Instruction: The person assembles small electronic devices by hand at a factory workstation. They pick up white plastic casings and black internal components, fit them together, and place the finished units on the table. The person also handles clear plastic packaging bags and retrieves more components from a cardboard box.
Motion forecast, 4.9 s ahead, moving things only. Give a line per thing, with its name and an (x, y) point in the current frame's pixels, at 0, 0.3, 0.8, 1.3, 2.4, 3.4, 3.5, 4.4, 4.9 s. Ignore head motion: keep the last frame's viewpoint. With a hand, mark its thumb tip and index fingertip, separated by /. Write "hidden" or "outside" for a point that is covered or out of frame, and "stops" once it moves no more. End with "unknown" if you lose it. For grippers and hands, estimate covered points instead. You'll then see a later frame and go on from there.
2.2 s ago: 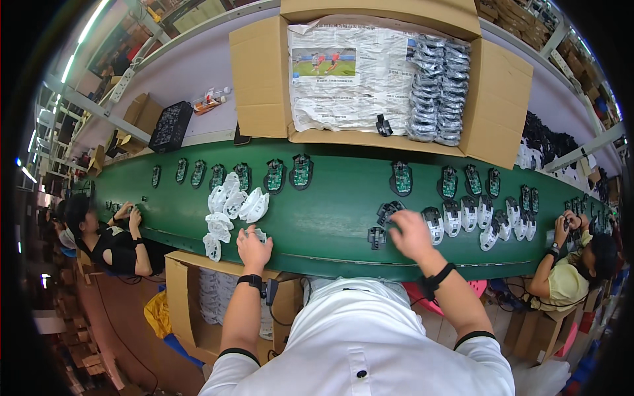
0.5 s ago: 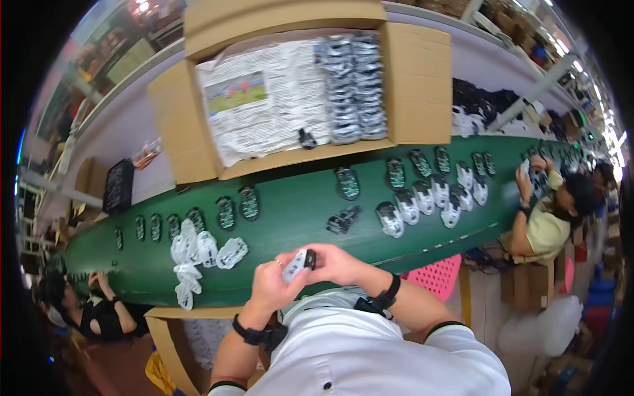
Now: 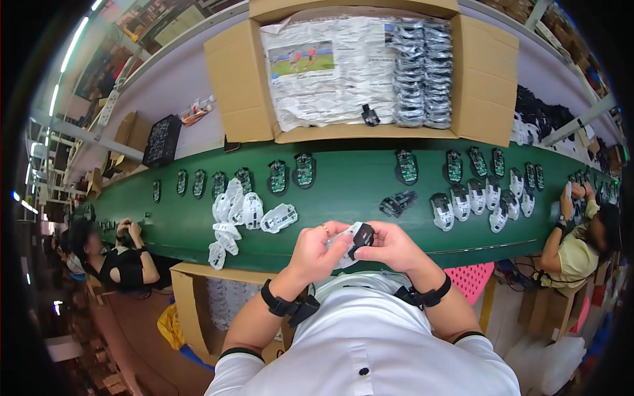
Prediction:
white plastic mouse casing: (347, 245) (335, 244) (386, 233) (414, 226) (426, 221) stops
black plastic button piece: (364, 237) (358, 237) (355, 253) hidden (422, 212) stops
white plastic mouse casing: (278, 218) (278, 218) (278, 218) (283, 211) (328, 230) (342, 239) (342, 240) (390, 232) (390, 232)
black plastic button piece: (391, 207) (391, 207) (391, 207) (391, 207) (353, 220) (345, 229) (345, 230) (389, 226) (389, 226)
white plastic mouse casing: (252, 210) (252, 210) (252, 210) (252, 210) (252, 210) (252, 210) (252, 210) (309, 225) (314, 225)
black plastic button piece: (405, 199) (405, 199) (405, 199) (405, 199) (405, 199) (405, 199) (405, 199) (374, 215) (360, 222)
left hand: (349, 240)/(348, 232) (352, 248)/(344, 238) (345, 248)/(341, 243) (293, 223)/(283, 205) (338, 234)/(333, 215) (347, 213)/(342, 227) (350, 214)/(343, 227) (318, 240)/(310, 214) (319, 237)/(313, 216)
right hand: (355, 254)/(349, 237) (349, 256)/(348, 242) (360, 260)/(356, 245) (412, 209)/(415, 193) (356, 233)/(358, 207) (358, 230)/(355, 227) (360, 229)/(357, 227) (359, 215)/(365, 195) (352, 231)/(359, 209)

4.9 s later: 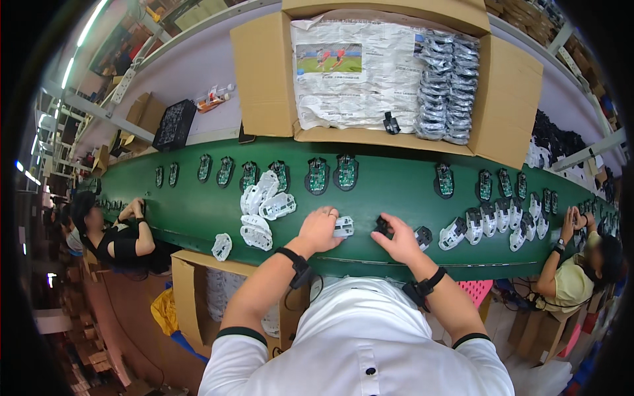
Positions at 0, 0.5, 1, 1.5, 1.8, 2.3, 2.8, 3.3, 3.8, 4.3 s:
white plastic mouse casing: (342, 227) (355, 230) (353, 234) (357, 246) (359, 252) (433, 210) stops
black plastic button piece: (383, 228) (375, 232) (368, 231) (367, 238) (367, 242) (410, 225) (447, 210) stops
white plastic mouse casing: hidden hidden hidden hidden (273, 186) (273, 186) (257, 215) (222, 197) stops
white plastic mouse casing: (278, 206) (278, 206) (278, 206) (278, 206) (278, 206) (278, 206) (276, 233) (236, 221) stops
white plastic mouse casing: hidden hidden hidden hidden (258, 200) (258, 200) (264, 225) (222, 208) stops
white plastic mouse casing: (256, 226) (256, 226) (256, 226) (256, 226) (256, 226) (235, 221) (225, 219) (204, 191) stops
white plastic mouse casing: (257, 238) (257, 238) (257, 238) (257, 238) (257, 238) (234, 233) (223, 231) (200, 211) stops
white plastic mouse casing: (222, 247) (222, 247) (222, 247) (222, 247) (222, 247) (222, 247) (211, 243) (192, 226) stops
left hand: (341, 239)/(337, 217) (361, 239)/(351, 219) (365, 244)/(357, 230) (363, 235)/(360, 227) (362, 225)/(360, 236) (303, 238)/(277, 211) (246, 232)/(217, 218) (218, 217)/(209, 212) (439, 88)/(449, 56) (435, 84)/(441, 62)
right hand: (376, 236)/(384, 215) (374, 247)/(375, 217) (362, 248)/(362, 225) (363, 248)/(370, 236) (373, 242)/(368, 237) (371, 223)/(368, 189) (293, 252)/(264, 238) (269, 198)/(261, 181) (443, 117)/(439, 114) (462, 252)/(457, 248)

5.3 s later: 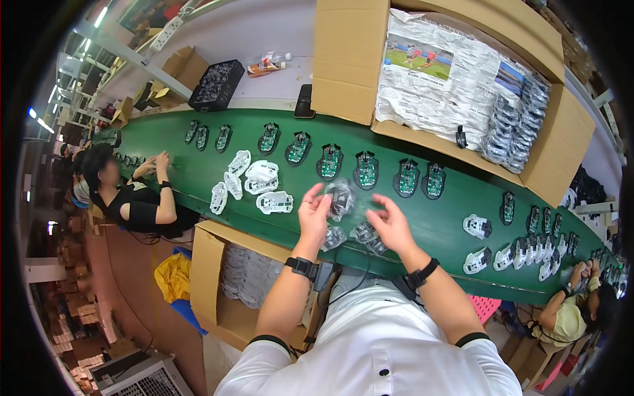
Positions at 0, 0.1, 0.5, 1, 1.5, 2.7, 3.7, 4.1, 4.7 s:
clear plastic parts bag: (340, 198) (348, 203) (355, 210) (373, 213) (369, 216) (394, 236) (407, 221) (414, 273) (383, 262)
clear plastic parts bag: (333, 238) (333, 238) (333, 238) (333, 238) (333, 238) (333, 238) (333, 238) (339, 234) (357, 226)
left hand: (328, 197)/(325, 187) (337, 203)/(336, 190) (358, 216)/(355, 203) (357, 213)/(360, 218) (360, 213)/(359, 222) (364, 210)/(370, 215) (393, 224)/(388, 212) (347, 229)/(341, 218) (349, 205)/(353, 209)
right hand: (369, 214)/(374, 199) (360, 204)/(363, 192) (363, 213)/(365, 204) (383, 216)/(381, 205) (382, 214)/(376, 215) (401, 212)/(403, 199) (429, 206)/(434, 220) (405, 239)/(406, 237) (377, 221)/(376, 225)

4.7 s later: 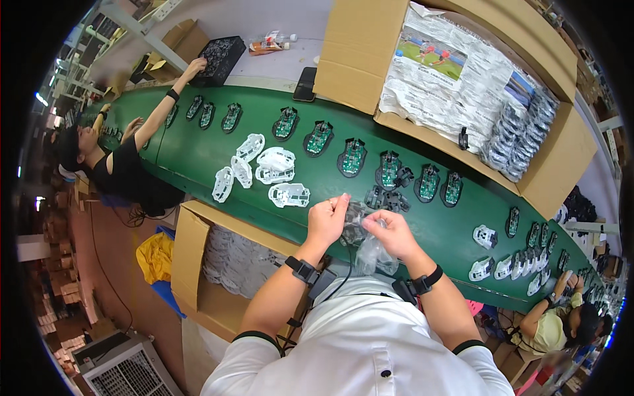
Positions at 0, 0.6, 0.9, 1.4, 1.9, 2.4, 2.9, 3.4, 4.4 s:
clear plastic parts bag: (374, 257) (374, 260) (373, 248) (385, 235) (380, 234) (383, 228) (411, 232) (431, 284) (428, 246)
clear plastic parts bag: (355, 220) (327, 190) (333, 189) (336, 204) (316, 204) (335, 215) (418, 239) (440, 281) (439, 244)
clear plastic parts bag: (361, 231) (361, 231) (362, 216) (371, 212) (368, 203) (367, 203) (426, 246) (449, 283) (446, 242)
clear plastic parts bag: hidden hidden hidden hidden hidden hidden hidden (395, 229) (357, 149)
clear plastic parts bag: (376, 247) (376, 247) (376, 247) (376, 247) (376, 247) (376, 247) (376, 247) (376, 247) (422, 218)
left hand: (344, 196)/(346, 199) (323, 165)/(320, 164) (309, 165)/(309, 163) (312, 181)/(314, 181) (288, 178)/(292, 180) (327, 179)/(327, 181) (423, 169)/(425, 177) (388, 229)/(381, 222) (336, 166)/(317, 179)
right hand: (372, 215)/(369, 218) (365, 244)/(360, 232) (368, 224)/(367, 218) (385, 207)/(387, 204) (357, 216)/(362, 213) (378, 200)/(381, 199) (420, 186)/(425, 168) (435, 259)/(440, 256) (442, 225)/(443, 224)

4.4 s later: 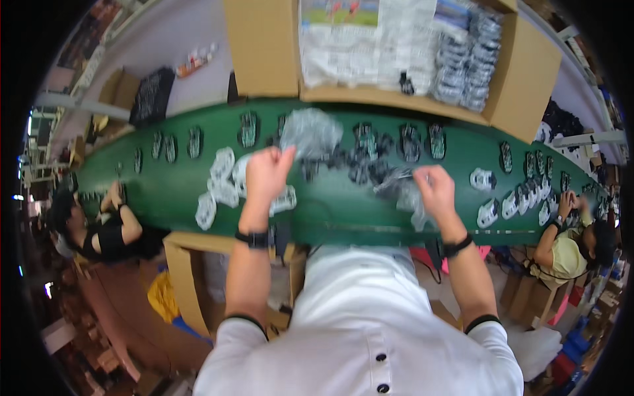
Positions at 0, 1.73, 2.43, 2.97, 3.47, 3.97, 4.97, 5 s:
clear plastic parts bag: (414, 206) (427, 227) (418, 209) (393, 217) (424, 198) (358, 303) hidden hidden
clear plastic parts bag: (414, 206) (427, 227) (418, 209) (393, 217) (424, 198) (358, 303) hidden hidden
clear plastic parts bag: (414, 206) (426, 227) (418, 209) (393, 217) (423, 197) (358, 302) hidden hidden
clear plastic parts bag: (310, 134) (328, 144) (343, 153) (385, 169) (424, 198) (358, 303) hidden hidden
clear plastic parts bag: (394, 182) (405, 192) (400, 183) (392, 203) (423, 197) (358, 298) hidden hidden
left hand: (295, 158)/(281, 176) (314, 142)/(301, 131) (334, 161)/(326, 159) (387, 176)/(384, 172) (440, 218)/(438, 191) (364, 306)/(360, 305) (323, 331)/(320, 323) (325, 330)/(321, 323)
right hand: (421, 180)/(423, 179) (435, 196)/(438, 198) (411, 179)/(413, 175) (396, 186)/(393, 177) (455, 163)/(420, 164) (404, 270)/(398, 268) (420, 329)/(424, 326) (420, 329)/(424, 325)

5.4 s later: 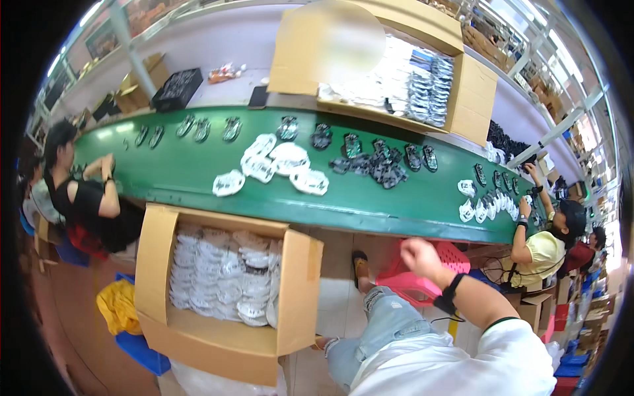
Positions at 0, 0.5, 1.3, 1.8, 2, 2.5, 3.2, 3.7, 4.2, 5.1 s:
white plastic mouse casing: (289, 155) (289, 155) (289, 155) (289, 155) (267, 146) (333, 187) (354, 198) (366, 173) (368, 184) (411, 198)
white plastic mouse casing: (309, 181) (309, 181) (309, 181) (309, 181) (309, 181) (309, 181) (309, 181) (309, 181) (309, 181) (259, 182)
pile of black button pieces: (374, 166) (389, 169) (317, 189) (312, 165) stops
black plastic button piece: (389, 105) (389, 105) (389, 105) (389, 105) (386, 109) (380, 193) (391, 191) (380, 172) (378, 185) (419, 190)
left hand: (277, 390)/outside (397, 191)/(384, 160) (325, 213)/(322, 189) (291, 156)/(278, 145) (278, 156)/(257, 145) (339, 186)/(330, 168) (350, 205)/(350, 192) (376, 177)/(372, 160) (375, 173)/(371, 172) (271, 200)/(269, 177)
right hand: (402, 252)/(403, 245) (411, 176)/(413, 161) (359, 212)/(357, 190) (354, 148)/(356, 144) (379, 114)/(387, 109) (382, 190)/(378, 188) (383, 196)/(388, 182) (380, 181)/(383, 159) (377, 189)/(377, 176) (344, 205)/(350, 187)

